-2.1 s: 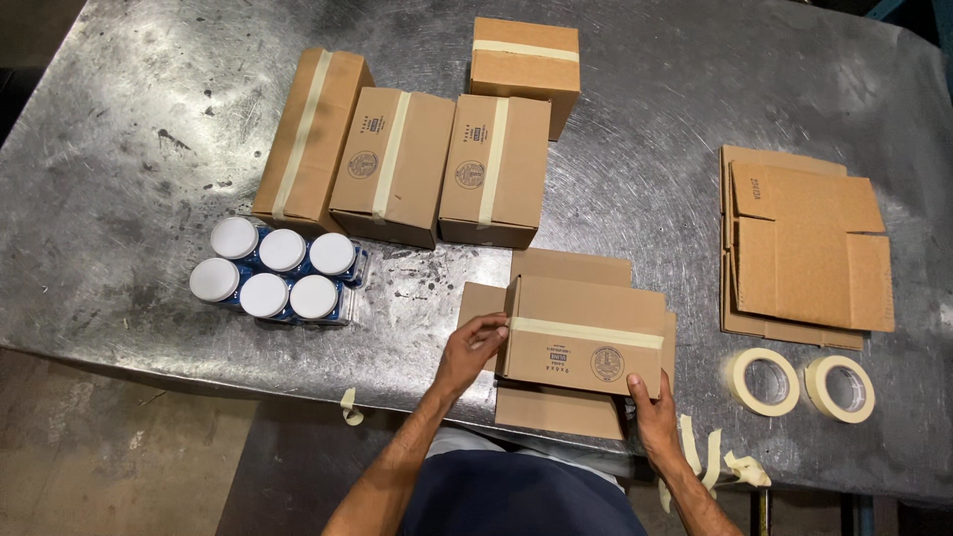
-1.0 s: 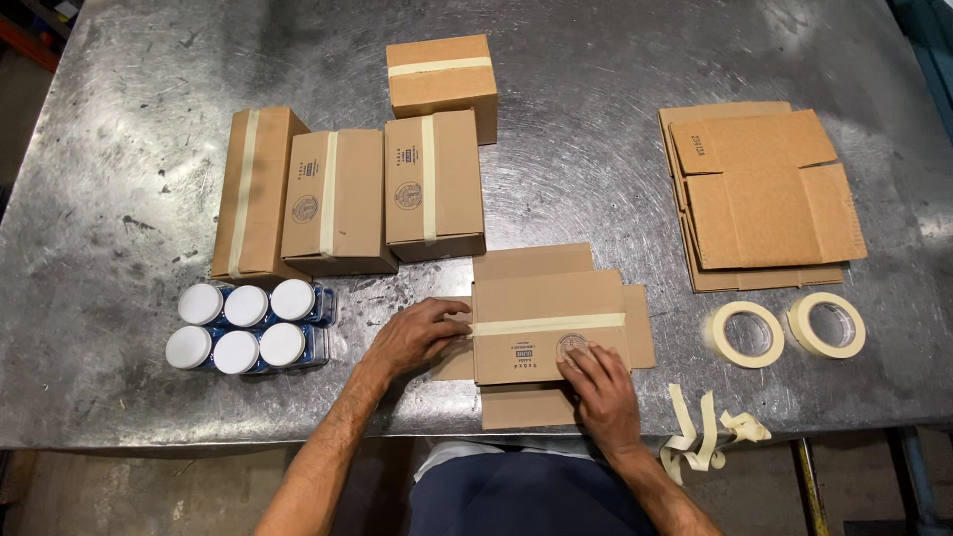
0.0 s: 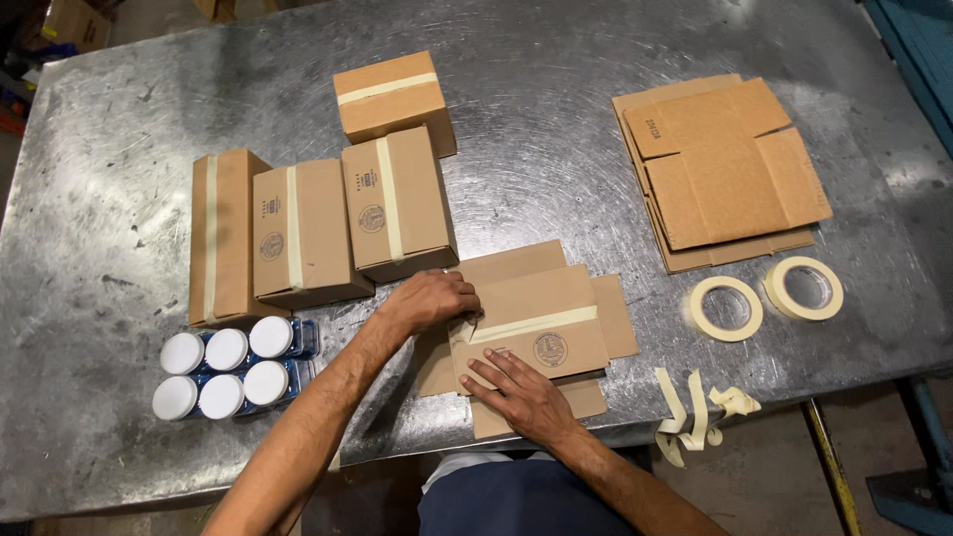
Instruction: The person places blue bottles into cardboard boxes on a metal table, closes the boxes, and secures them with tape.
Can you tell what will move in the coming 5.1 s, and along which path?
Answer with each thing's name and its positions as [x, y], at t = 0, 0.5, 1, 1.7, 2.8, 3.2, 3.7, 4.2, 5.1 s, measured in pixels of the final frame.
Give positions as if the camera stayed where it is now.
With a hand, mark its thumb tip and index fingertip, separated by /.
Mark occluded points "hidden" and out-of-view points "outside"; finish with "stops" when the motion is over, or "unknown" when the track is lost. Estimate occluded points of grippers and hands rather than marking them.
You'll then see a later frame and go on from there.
strip of masking tape: [533, 323] [539, 320] [550, 316] [646, 264] [699, 240] [788, 363] [665, 387] [674, 393] [672, 376]
left hand: [476, 315]/[472, 309] [532, 286]/[531, 282] [597, 264]/[598, 256] [719, 196]/[701, 189] [691, 217]/[696, 213] [758, 340]/[779, 340] [661, 373]/[661, 375] [660, 387]/[678, 371] [617, 313]/[620, 307]
right hand: [497, 384]/[462, 379] [492, 384]/[465, 377] [493, 381]/[478, 369] [502, 388]/[477, 375] [494, 388]/[478, 373] [495, 386]/[501, 392] [519, 400]/[516, 395] [535, 399]/[526, 382] [482, 402]/[475, 367]

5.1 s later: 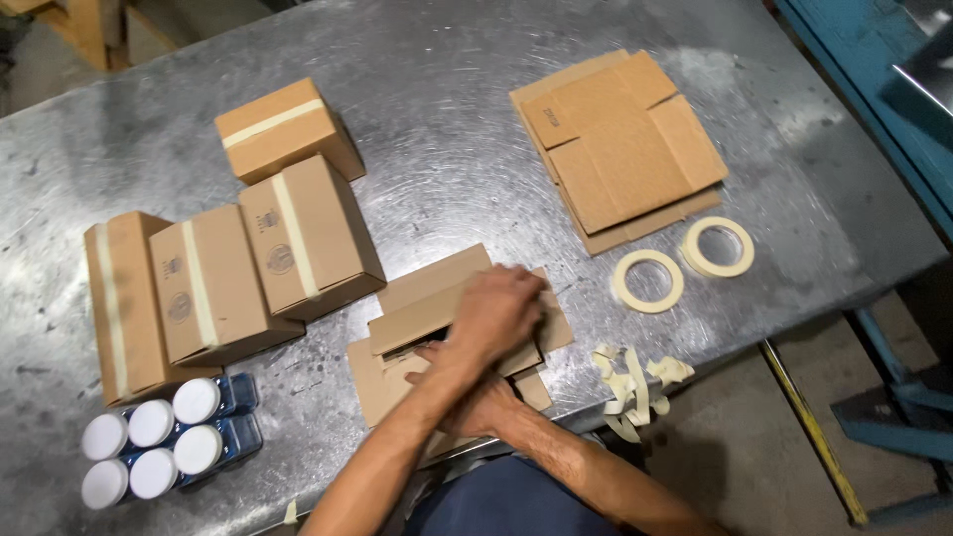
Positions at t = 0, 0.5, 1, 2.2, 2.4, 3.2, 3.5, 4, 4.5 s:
brown cardboard box with printed stamp: [454, 342] [456, 343] [450, 350] [451, 357] [451, 356] [449, 361] stops
left hand: [532, 310]/[535, 304] [390, 347]/[401, 318] [373, 327]/[381, 319] [361, 366]/[387, 322] [362, 366]/[386, 322] [364, 374]/[385, 318] [426, 355]/[386, 317] [429, 369]/[378, 319] [424, 377]/[376, 317]
right hand: [421, 424]/[410, 389] [468, 377]/[455, 343] [484, 378]/[478, 335] [501, 398]/[501, 381] [502, 396]/[498, 385] [499, 350]/[506, 359] [470, 363]/[505, 322] [472, 371]/[507, 312] [470, 366]/[505, 310]

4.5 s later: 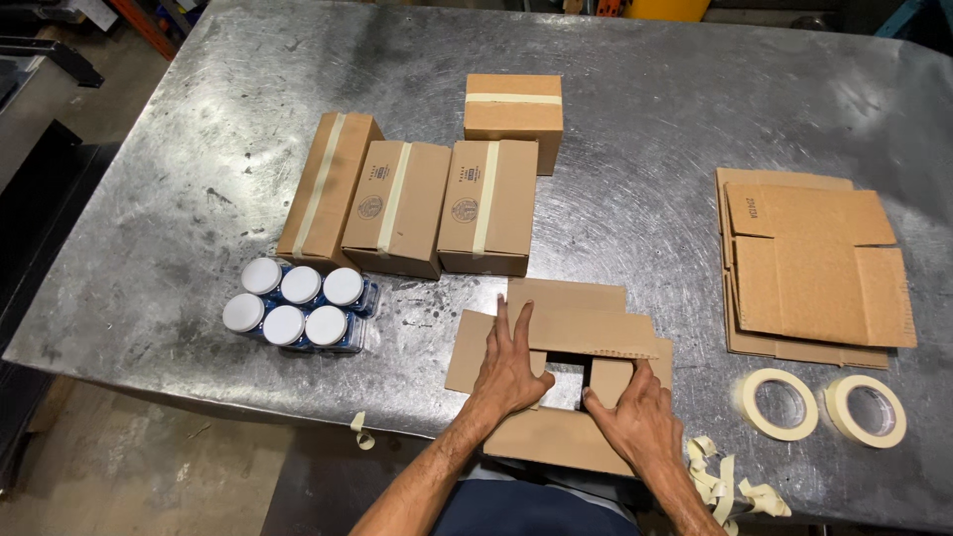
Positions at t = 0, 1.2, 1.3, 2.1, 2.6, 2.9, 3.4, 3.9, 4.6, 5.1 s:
brown cardboard box with printed stamp: [566, 375] [571, 367] [578, 368] [597, 379] [619, 344] [621, 342] [666, 312] [797, 246] [819, 244] [823, 236]
left hand: [546, 379]/[530, 306] [477, 363]/[496, 334] [476, 375]/[499, 339] [566, 449]/[572, 401] [529, 360]/[520, 335] [542, 360]/[523, 333] [552, 359]/[552, 338] [668, 307]/[665, 285] [744, 314]/[717, 287] [686, 288]/[680, 266]
right hand: [589, 393]/[641, 361] [666, 401]/[659, 385] [675, 400]/[691, 352] [666, 396]/[660, 390] [694, 396]/[681, 383] [666, 394]/[661, 394] [669, 380]/[715, 394] [835, 302]/[866, 297] [815, 329]/[823, 304] [778, 315]/[802, 293]

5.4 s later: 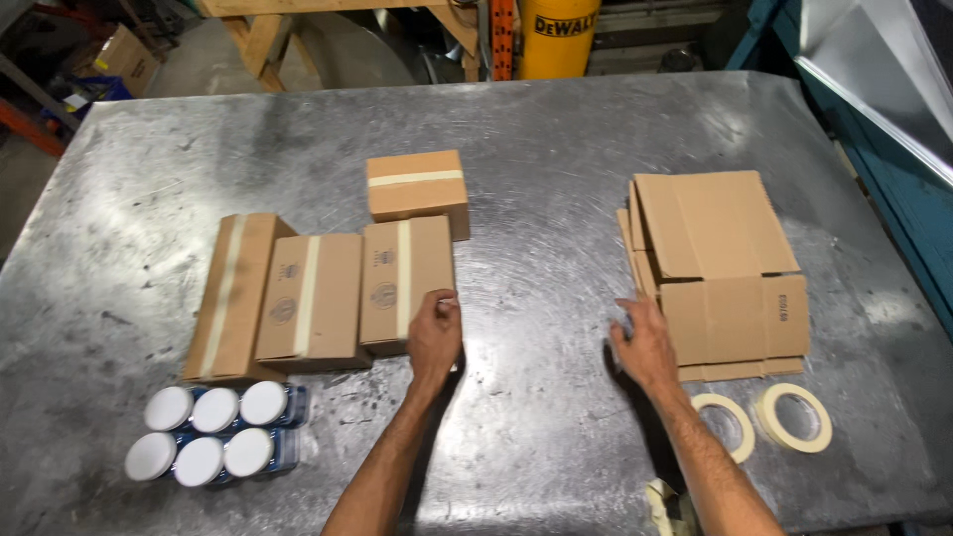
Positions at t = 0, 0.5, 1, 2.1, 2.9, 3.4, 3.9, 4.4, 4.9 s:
brown cardboard box with printed stamp: [407, 284] [413, 285] [495, 352] [522, 382] [521, 385] stops
strip of masking tape: [404, 278] [404, 278] [404, 278] [404, 278] [404, 278] [404, 278] [404, 278] [518, 390] [521, 391]
left hand: [456, 307]/[458, 296] [421, 337]/[387, 315] [531, 423]/[515, 386] [461, 418]/[449, 386] [456, 412]/[447, 380] [458, 404]/[450, 387] [445, 400]/[449, 385] [438, 388]/[438, 398] [448, 388]/[444, 394]
right hand: [615, 323]/[621, 297] [447, 327]/[463, 310] [557, 329]/[566, 311] [563, 399]/[581, 380] [562, 410]/[581, 394] [564, 411]/[582, 393] [564, 410]/[583, 391] [555, 420]/[580, 393] [492, 467]/[470, 431]

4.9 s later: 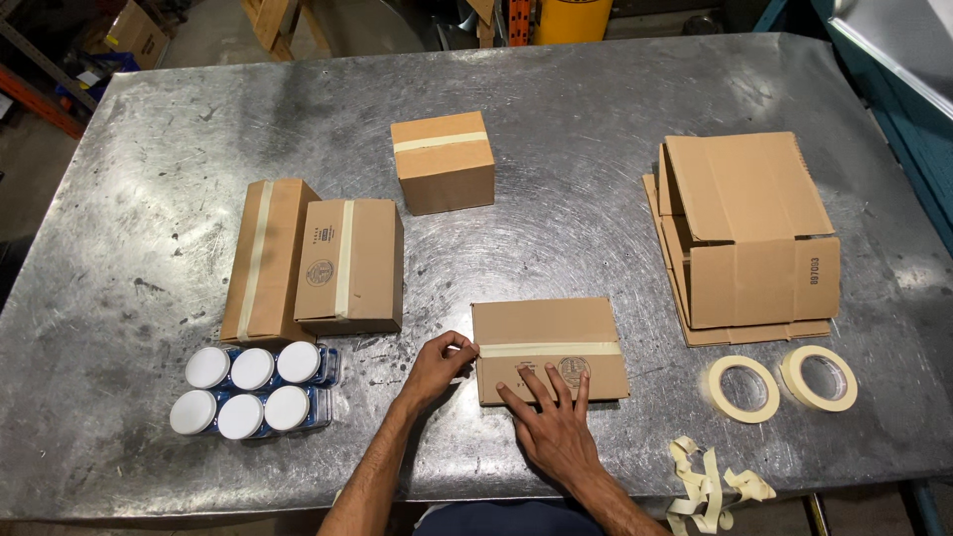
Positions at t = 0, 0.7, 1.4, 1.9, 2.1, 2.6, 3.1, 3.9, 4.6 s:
strip of masking tape: [548, 350] [555, 349] [556, 350] [567, 347] [577, 335] [654, 318] [705, 286] [790, 390] [792, 480]
left hand: [476, 347]/[472, 353] [482, 347]/[476, 352] [474, 347]/[483, 342] [528, 325]/[533, 314] [573, 307]/[579, 302] [680, 293]/[682, 291] [733, 236]/[736, 234] [767, 380]/[770, 363] [750, 487]/[751, 484]
right hand: [521, 422]/[500, 386] [524, 422]/[498, 386] [527, 422]/[500, 385] [526, 422]/[500, 387] [536, 413]/[518, 374] [542, 405]/[527, 373] [539, 403]/[538, 386] [532, 406]/[537, 398] [538, 405]/[528, 381]

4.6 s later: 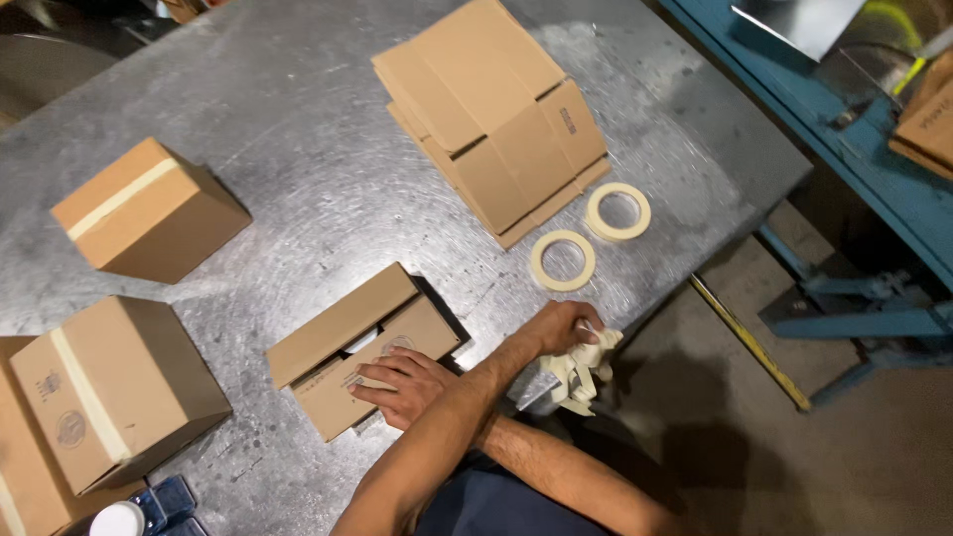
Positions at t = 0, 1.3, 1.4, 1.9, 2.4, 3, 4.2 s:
brown cardboard box with printed stamp: [369, 351] [360, 353] [365, 352] [362, 364] [376, 372] [366, 371] [365, 374]
left hand: [600, 340]/[601, 335] [297, 394]/[301, 385] [309, 420]/[295, 394] [315, 459]/[326, 450] [337, 397]/[314, 377] [337, 387]/[270, 361] [260, 437]/[208, 406]
right hand: [380, 403]/[353, 391] [408, 350]/[410, 301] [418, 348]/[413, 302] [441, 315]/[446, 345] [440, 379]/[421, 321] [382, 374]/[395, 322] [398, 373]/[392, 303]

